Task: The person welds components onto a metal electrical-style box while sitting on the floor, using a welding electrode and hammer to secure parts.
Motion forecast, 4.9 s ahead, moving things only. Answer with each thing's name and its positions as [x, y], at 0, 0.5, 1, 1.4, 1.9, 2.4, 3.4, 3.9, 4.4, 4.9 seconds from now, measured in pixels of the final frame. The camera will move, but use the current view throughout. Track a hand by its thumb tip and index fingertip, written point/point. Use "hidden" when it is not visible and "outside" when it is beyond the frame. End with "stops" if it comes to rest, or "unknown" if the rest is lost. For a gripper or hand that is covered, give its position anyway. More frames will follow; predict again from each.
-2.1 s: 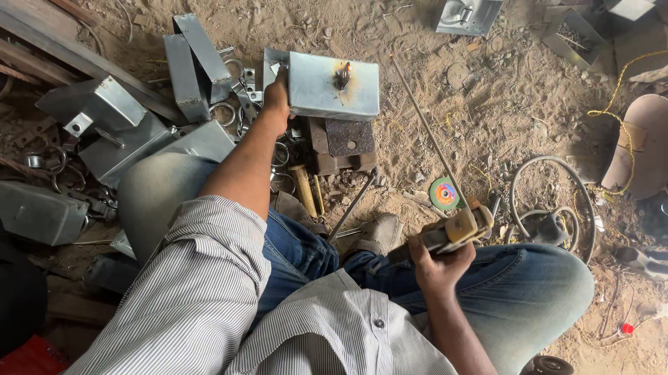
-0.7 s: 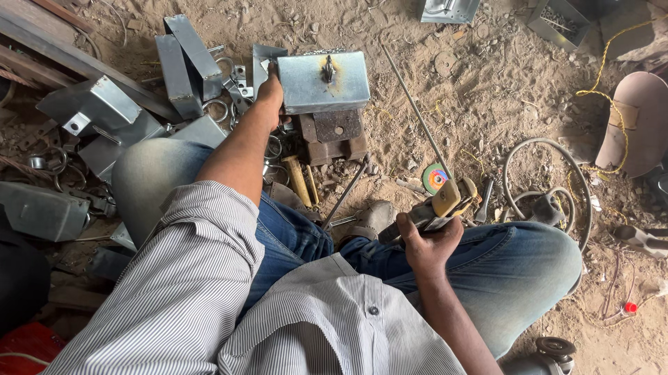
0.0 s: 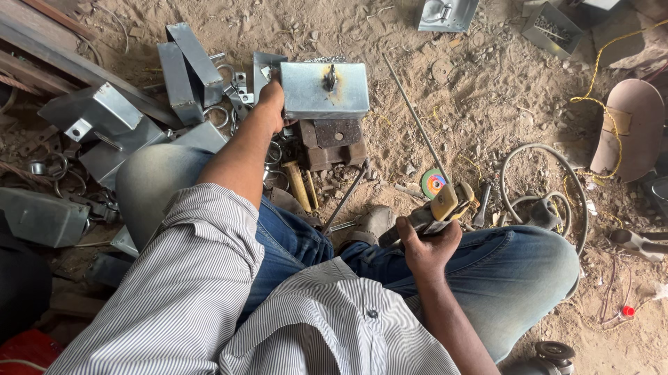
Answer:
galvanized metal box with welded lug: [325, 90] [328, 89] [329, 58] [340, 86] [344, 96] [342, 97] [344, 95] [339, 91] [326, 84] [314, 67]
yellow and black electrode holder with welding rod: [434, 214] [434, 214] [444, 215] [444, 213] [448, 211] [444, 213] stops
left hand: [276, 73]/[293, 87] [280, 80]/[292, 79] [275, 29]/[287, 63] [310, 65]/[305, 85] [337, 94]/[321, 96] [335, 92]/[319, 98] [340, 92]/[324, 97] [319, 72]/[308, 84] [290, 59]/[287, 81] [256, 44]/[265, 71]
right hand: [403, 219]/[420, 217] [404, 219]/[418, 217] [411, 219]/[429, 215] [412, 217]/[428, 215] [415, 216]/[432, 211] [412, 217]/[432, 212] [409, 218]/[426, 214] stops

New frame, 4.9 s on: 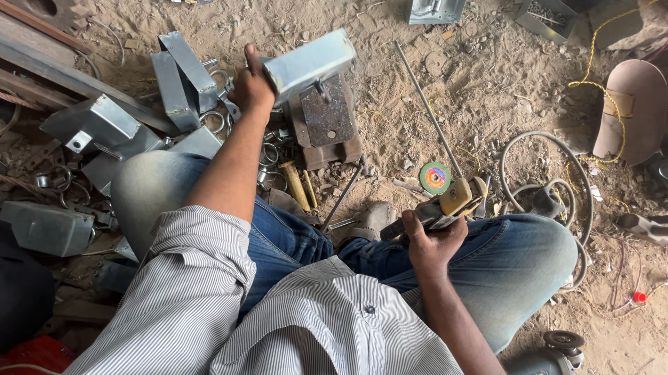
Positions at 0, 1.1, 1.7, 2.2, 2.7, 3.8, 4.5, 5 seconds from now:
galvanized metal box with welded lug: [309, 67] [339, 89] [329, 109] [341, 118] [339, 107] [329, 98] [328, 87] [332, 96]
left hand: [250, 47]/[261, 73] [330, 98]/[313, 93] [327, 104]/[314, 91] [342, 94]/[334, 80] [335, 79]/[332, 77] [317, 60]/[309, 52] [338, 67]/[342, 70] [334, 134]/[334, 129]

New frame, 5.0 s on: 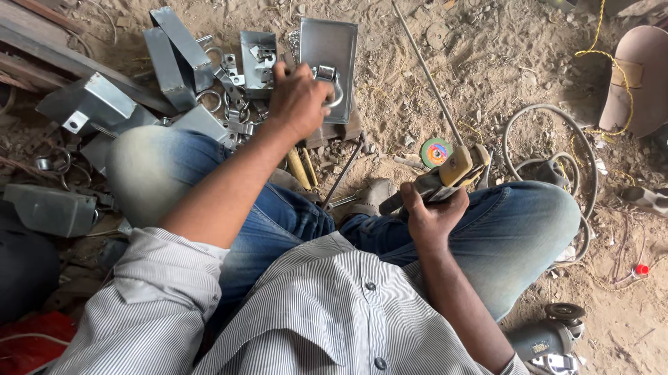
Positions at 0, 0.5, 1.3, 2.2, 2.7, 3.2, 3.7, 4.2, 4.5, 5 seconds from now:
galvanized metal box with welded lug: [327, 69] [322, 75] [316, 45] [328, 56] stops
yellow and black electrode holder with welding rod: [444, 177] [444, 185] [454, 190] [455, 169] [497, 119] [490, 113] [491, 112] [500, 118] [473, 118] [444, 149]
small metal tab with hole: hidden hidden hidden hidden hidden hidden hidden [244, 10] [257, 36] [293, 82]
left hand: [330, 108]/[330, 104] [319, 124]/[308, 118] [257, 33]/[280, 36] [296, 45]/[296, 51] [256, 61]/[265, 58] [267, 79]/[269, 79] [266, 77]/[269, 80] [240, 10]/[240, 5] [250, 32]/[262, 31] [289, 85]/[292, 74]
right hand: [408, 186]/[425, 181] [410, 194]/[429, 189] [414, 198]/[432, 189] [417, 179]/[439, 165] [461, 125]/[495, 119] [453, 121]/[477, 115] [454, 122]/[478, 113] [456, 126]/[477, 118] [427, 126]/[464, 112] [408, 160]/[433, 149]

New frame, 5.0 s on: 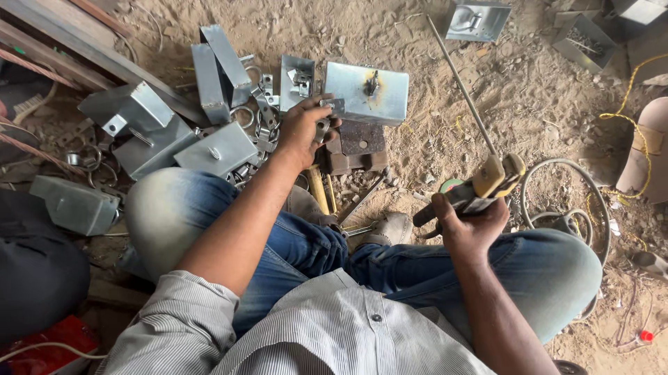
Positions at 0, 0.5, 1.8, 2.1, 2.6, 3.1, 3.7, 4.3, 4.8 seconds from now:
yellow and black electrode holder with welding rod: [477, 191] [464, 171] [490, 205] [462, 194] [456, 191] [449, 188] [453, 193] stops
left hand: [328, 109]/[332, 99] [337, 117]/[334, 117] [342, 118]/[328, 122] [343, 118]/[329, 123] [344, 119]/[330, 123] [342, 121]/[327, 126] [342, 121]/[327, 126] [344, 120]/[328, 125] [335, 133]/[318, 124]
right hand: [440, 197]/[464, 189] [431, 182]/[451, 171] [453, 226]/[466, 208] [432, 217]/[444, 207] [427, 215]/[442, 207] [424, 213]/[435, 206] [423, 218]/[440, 211] [419, 216]/[433, 218] [422, 220]/[438, 214]

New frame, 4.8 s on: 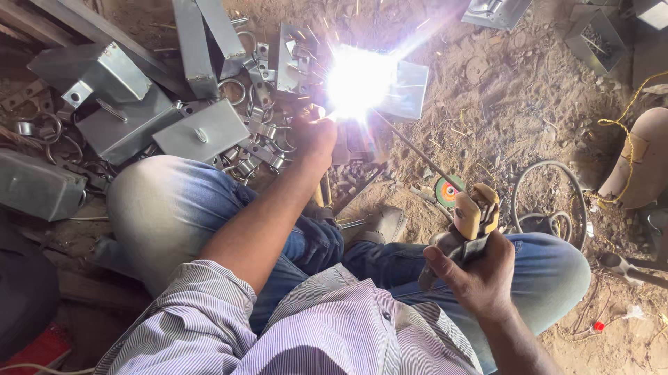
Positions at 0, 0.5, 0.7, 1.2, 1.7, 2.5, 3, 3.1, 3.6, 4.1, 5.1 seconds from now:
yellow and black electrode holder with welding rod: [466, 227] [466, 228] [480, 229] [467, 240] [467, 243] [451, 248] [451, 246] [452, 246] [454, 244] [457, 250] [442, 243]
left hand: [330, 122]/[313, 110] [342, 117]/[324, 115] [342, 112]/[321, 118] [345, 113]/[325, 120] [398, 224]/[394, 217] [406, 297]/[406, 284] [405, 297]/[406, 287] [404, 297]/[406, 288] [404, 290]/[404, 274] [412, 313]/[407, 287] [416, 291]/[404, 272]
right hand: [429, 250]/[446, 244] [431, 247]/[445, 239] [439, 254]/[458, 242] [426, 262]/[444, 249] [425, 262]/[443, 246] [414, 268]/[431, 253] [411, 265]/[430, 258] [411, 264]/[428, 260] [416, 265]/[435, 254] [417, 268]/[434, 252] [404, 266]/[441, 214]

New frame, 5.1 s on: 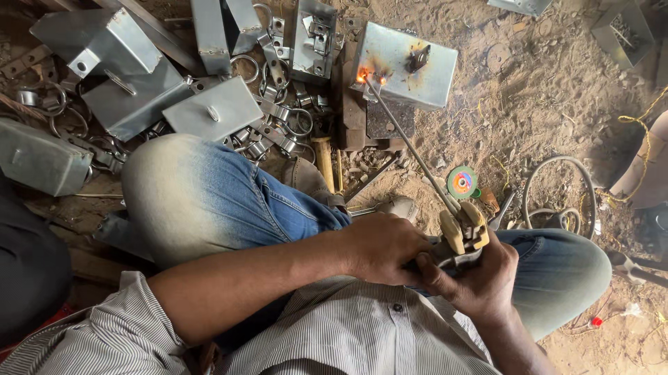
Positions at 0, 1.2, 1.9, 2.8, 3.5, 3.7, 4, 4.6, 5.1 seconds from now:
yellow and black electrode holder with welding rod: [459, 237] [464, 237] [480, 244] [525, 192] [521, 194] [515, 193] [511, 193] [506, 199] [499, 201]
small metal tab with hole: hidden hidden hidden [391, 186] [407, 168] [411, 167] [434, 155] [419, 30] [420, 44]
left hand: [428, 285]/[416, 265] [427, 279]/[409, 265] [434, 283]/[428, 268] [392, 198]/[398, 176] [405, 166]/[406, 162] [410, 163]/[408, 162] [426, 156]/[426, 150] [420, 24]/[423, 12] [420, 33]/[424, 24]
right hand: [418, 258]/[460, 208] [422, 258]/[452, 230] [428, 256]/[459, 233] [484, 194]/[501, 189] [484, 197]/[499, 191] [482, 196]/[499, 191] [479, 193]/[497, 191] [470, 199]/[480, 202] [464, 204]/[478, 203]

